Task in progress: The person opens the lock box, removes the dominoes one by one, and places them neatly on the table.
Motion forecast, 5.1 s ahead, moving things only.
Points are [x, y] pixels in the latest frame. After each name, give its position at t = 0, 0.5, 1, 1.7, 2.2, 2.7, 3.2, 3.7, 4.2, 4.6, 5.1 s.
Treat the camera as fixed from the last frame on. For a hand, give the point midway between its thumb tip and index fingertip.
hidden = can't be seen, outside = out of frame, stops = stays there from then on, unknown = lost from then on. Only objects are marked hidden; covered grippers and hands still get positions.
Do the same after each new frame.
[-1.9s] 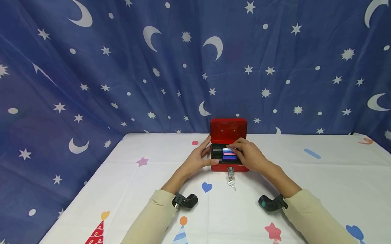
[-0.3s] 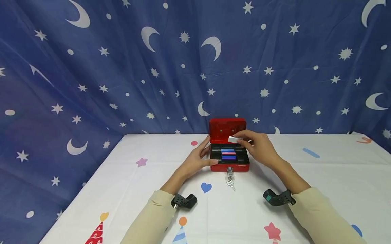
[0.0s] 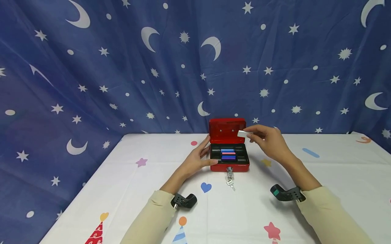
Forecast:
white domino: [245, 134] [258, 132] [267, 141] [265, 149] stops
right hand: [246, 135] [259, 131] [267, 140] [266, 147] [266, 148] [266, 148] [267, 148] [267, 148] [267, 144] [265, 138] [253, 133]

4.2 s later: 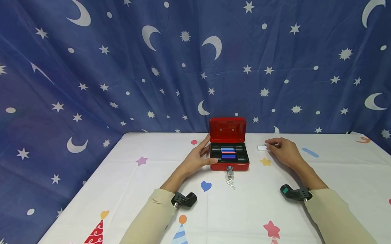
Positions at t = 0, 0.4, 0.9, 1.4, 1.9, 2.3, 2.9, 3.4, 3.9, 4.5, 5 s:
dark blue domino: [227, 149] [227, 149] [227, 149] [227, 149] [227, 149] [227, 149] [227, 149] [227, 149] [227, 149] [229, 148] [237, 142]
right hand: [267, 144] [265, 138] [253, 133] [240, 139] [232, 146] [229, 150] [229, 151] [228, 152] [228, 151] [230, 147] [238, 141]

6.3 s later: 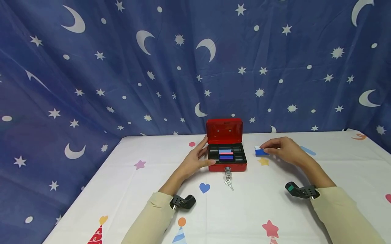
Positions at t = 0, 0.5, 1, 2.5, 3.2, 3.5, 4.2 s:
right hand: [262, 150] [264, 152] [264, 153] [265, 151] [246, 140] [236, 145] [226, 151]

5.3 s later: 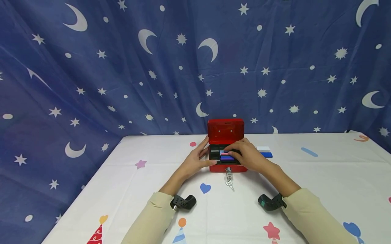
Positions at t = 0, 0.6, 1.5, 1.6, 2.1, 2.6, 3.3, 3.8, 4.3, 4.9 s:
light blue domino: [224, 152] [225, 152] [226, 151] [227, 150] [235, 144] [254, 145] [275, 144] [278, 148] stops
right hand: [226, 153] [226, 152] [226, 150] [227, 149] [235, 143] [253, 143] [273, 141] [277, 146] stops

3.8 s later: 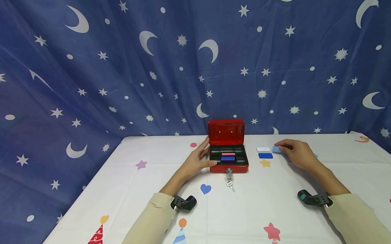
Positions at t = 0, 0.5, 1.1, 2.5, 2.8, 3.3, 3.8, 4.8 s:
right hand: [278, 147] [278, 149] [278, 149] [276, 143] [265, 140] [250, 139] [235, 147] [227, 155]

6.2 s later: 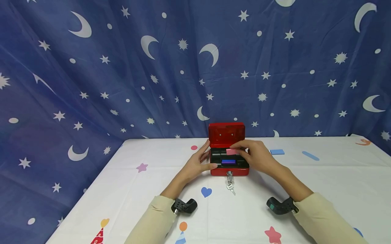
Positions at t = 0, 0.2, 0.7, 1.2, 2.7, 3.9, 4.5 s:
pink domino: [232, 152] [234, 150] [242, 148] [253, 148] [279, 151] [282, 158] [281, 158]
right hand: [232, 151] [235, 150] [243, 147] [255, 147] [279, 151] [282, 157] [281, 157]

